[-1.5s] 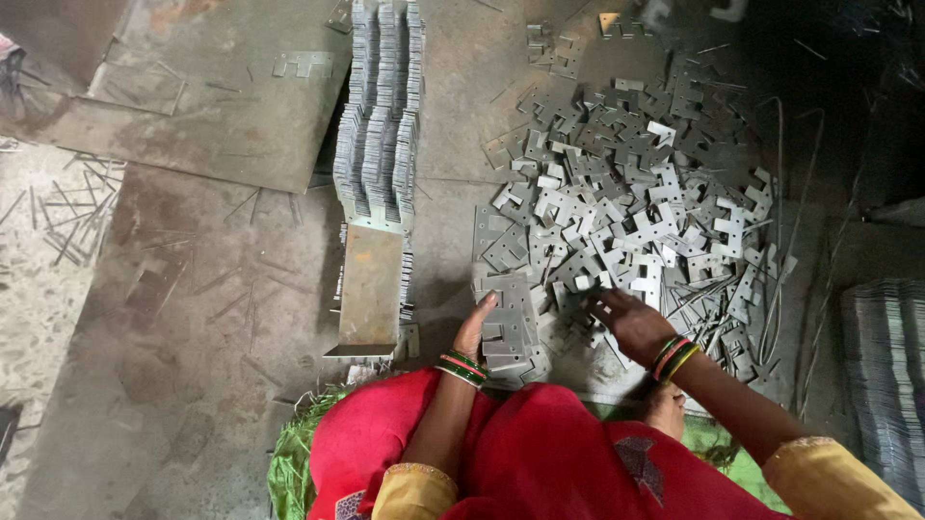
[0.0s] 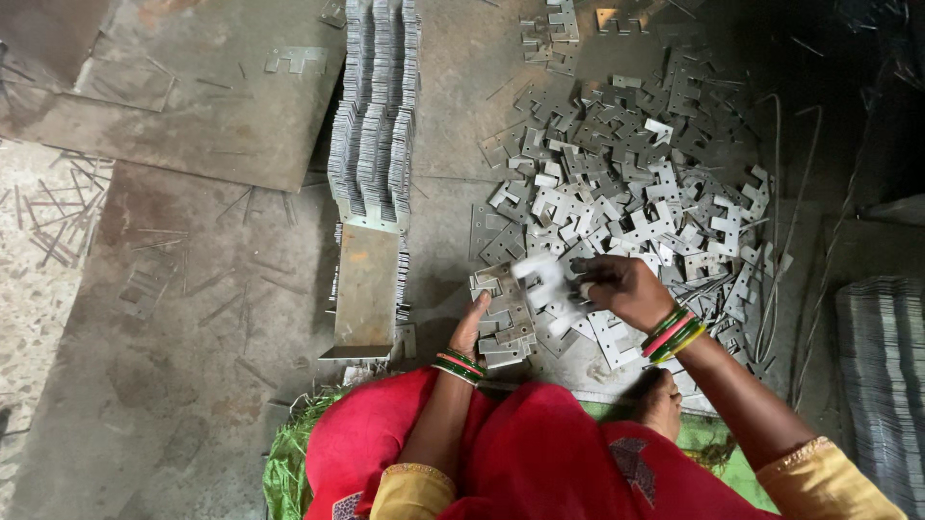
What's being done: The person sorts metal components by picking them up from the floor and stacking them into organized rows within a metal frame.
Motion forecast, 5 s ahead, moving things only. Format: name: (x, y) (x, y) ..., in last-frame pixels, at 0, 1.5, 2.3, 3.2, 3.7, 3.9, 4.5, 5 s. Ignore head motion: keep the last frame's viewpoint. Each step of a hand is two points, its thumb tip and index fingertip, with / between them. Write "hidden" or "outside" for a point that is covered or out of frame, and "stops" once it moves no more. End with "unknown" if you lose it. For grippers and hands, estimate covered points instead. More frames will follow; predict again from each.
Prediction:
first stack of E-shaped metal plates: (503, 318) (502, 319) (484, 312) (490, 321) (482, 313) (484, 313) (481, 315) (478, 320)
left hand: (484, 295)/(500, 289) (488, 298)/(497, 294) (465, 293)/(487, 290) (461, 294)/(485, 288) (456, 294)/(480, 290) (458, 295)/(482, 288) (453, 296)/(477, 291) (442, 301)/(468, 291)
right hand: (591, 290)/(575, 269) (600, 294)/(601, 292) (579, 277)/(572, 277) (564, 297)/(564, 280) (562, 294)/(567, 270) (567, 277)/(560, 260) (571, 308)/(572, 292) (514, 281)/(493, 246)

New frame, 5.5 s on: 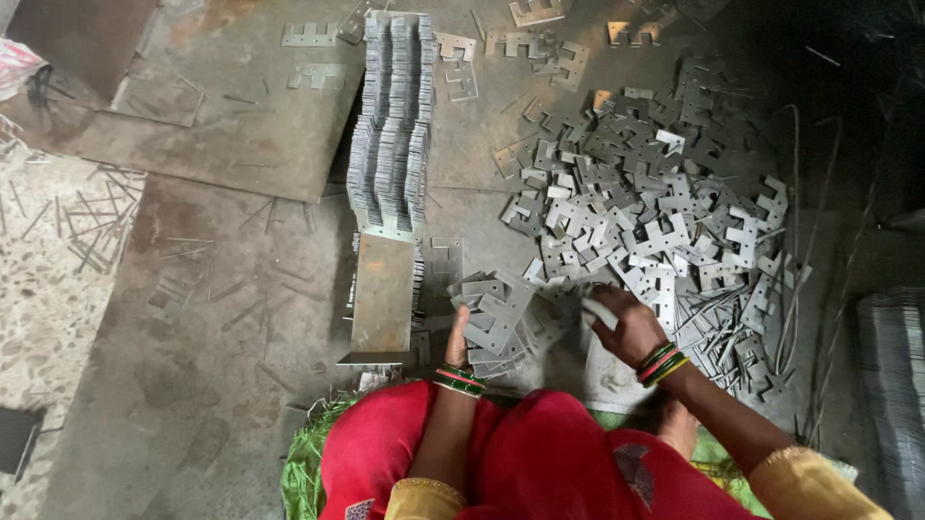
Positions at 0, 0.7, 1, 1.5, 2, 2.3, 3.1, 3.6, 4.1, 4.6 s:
first stack of E-shaped metal plates: (496, 322) (452, 260) (419, 304) (405, 305) (387, 311) (395, 315) (394, 237) (400, 236) (392, 244) (388, 253)
left hand: (462, 311)/(484, 301) (468, 298)/(456, 224) (410, 344)/(401, 298) (381, 275)/(381, 284) (304, 271)/(371, 268) (314, 271)/(364, 253) (377, 274)/(333, 255) (401, 286)/(328, 212) (401, 263)/(336, 171) (485, 283)/(457, 255)
right hand: (588, 317)/(584, 292) (481, 295)/(523, 222) (424, 337)/(433, 260) (432, 333)/(427, 274) (412, 338)/(417, 261) (406, 340)/(419, 259) (406, 273)/(405, 217) (420, 281)/(464, 204) (444, 274)/(457, 211) (572, 303)/(579, 280)

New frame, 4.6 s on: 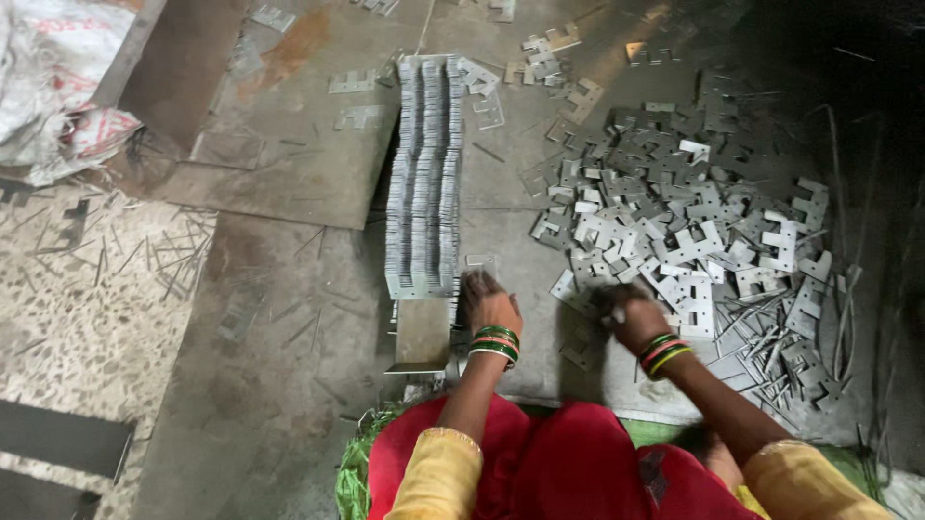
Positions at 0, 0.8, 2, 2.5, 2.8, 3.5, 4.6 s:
second stack of E-shaped metal plates: hidden (527, 310) (539, 330) stops
left hand: (517, 300)/(488, 274) (525, 302)/(522, 293) (544, 310)/(544, 303) (542, 310)/(542, 305) (539, 310)/(537, 302) (522, 297)/(556, 296) (502, 302)/(535, 285)
right hand: (606, 316)/(612, 293) (619, 317)/(607, 297) (607, 283)/(624, 240) (603, 292)/(598, 263) (614, 300)/(617, 267) (634, 286)/(623, 268) (595, 246)/(611, 199)

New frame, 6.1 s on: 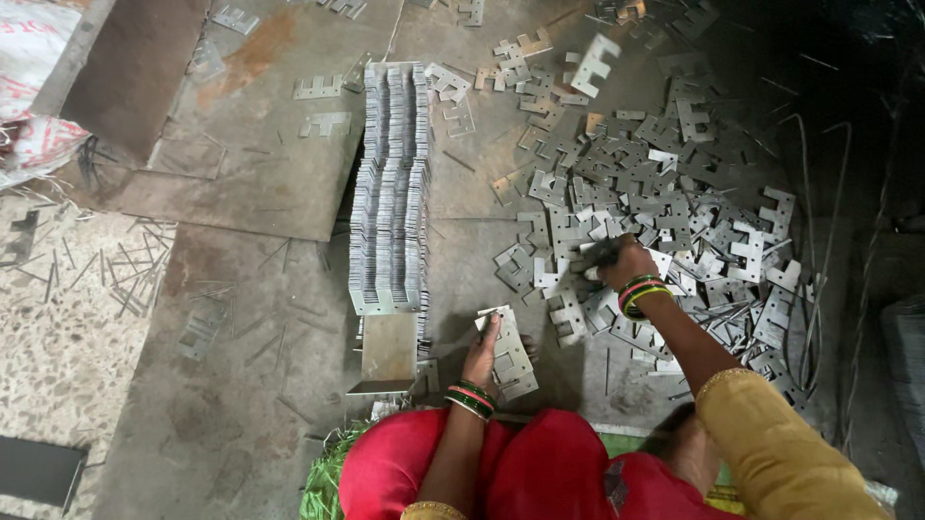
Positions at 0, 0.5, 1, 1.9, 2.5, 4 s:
left hand: (492, 316)/(509, 321) (499, 318)/(509, 319) (474, 315)/(507, 318) (451, 314)/(510, 316) (457, 313)/(504, 313) (442, 318)/(494, 323)
right hand: (601, 272)/(621, 245) (579, 279)/(579, 249) (568, 292)/(563, 277) (553, 320)/(571, 293) (548, 313)/(549, 292) (587, 292)/(584, 275)

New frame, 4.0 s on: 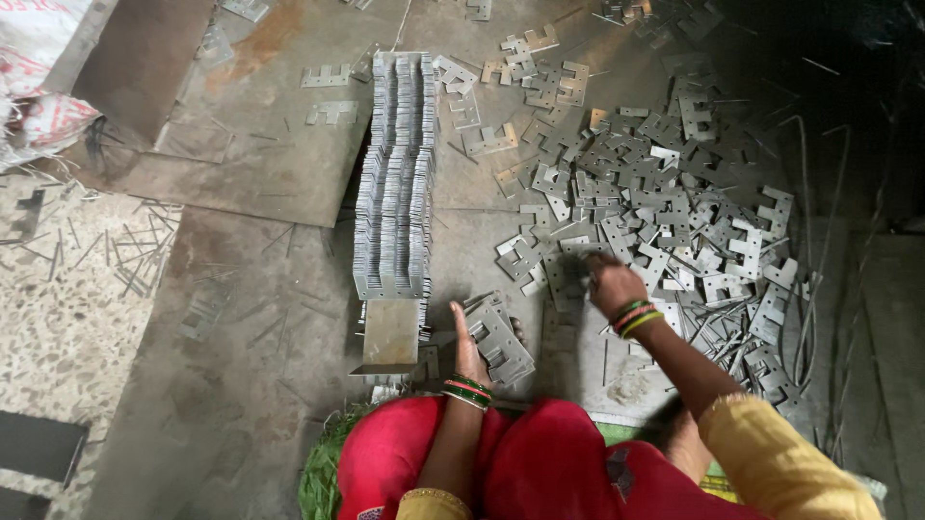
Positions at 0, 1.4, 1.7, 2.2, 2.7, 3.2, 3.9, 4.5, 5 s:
left hand: (448, 305)/(499, 311) (468, 307)/(508, 309) (470, 310)/(505, 315) (479, 309)/(505, 312) (462, 303)/(502, 306) (466, 302)/(501, 306) (487, 311)/(498, 311) (476, 311)/(488, 307) (467, 306)/(487, 303)
right hand: (590, 284)/(587, 267) (581, 271)/(607, 246) (587, 265)/(609, 245) (590, 272)/(614, 250) (556, 299)/(570, 259) (558, 285)/(559, 275) (548, 260)/(539, 243) (536, 279)/(547, 259) (528, 288)/(533, 265)

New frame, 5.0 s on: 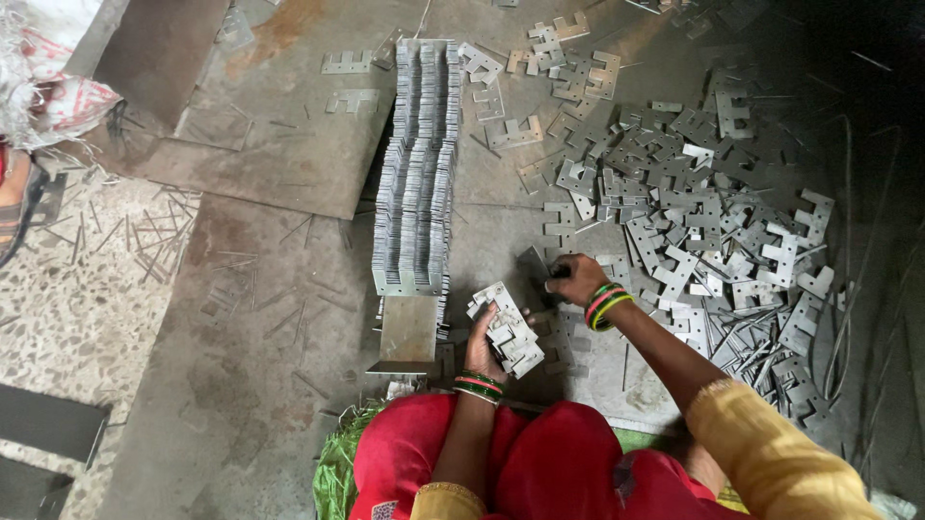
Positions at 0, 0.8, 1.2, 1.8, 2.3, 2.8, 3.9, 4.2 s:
second stack of E-shaped metal plates: (509, 329) (504, 335) (516, 335) (512, 339) (520, 339) (519, 339) (518, 336) (528, 339)
left hand: (488, 304)/(508, 303) (487, 310)/(507, 310) (467, 304)/(519, 306) (494, 313)/(517, 316) (498, 309)/(525, 315) (479, 308)/(517, 308) (500, 312)/(518, 310) (514, 324)/(521, 319)
right hand: (549, 288)/(556, 266) (560, 241)/(567, 224) (561, 345)/(575, 304) (591, 335)/(604, 301) (594, 351)/(622, 310) (568, 318)/(578, 291) (587, 331)/(581, 310) (605, 309)/(606, 276)

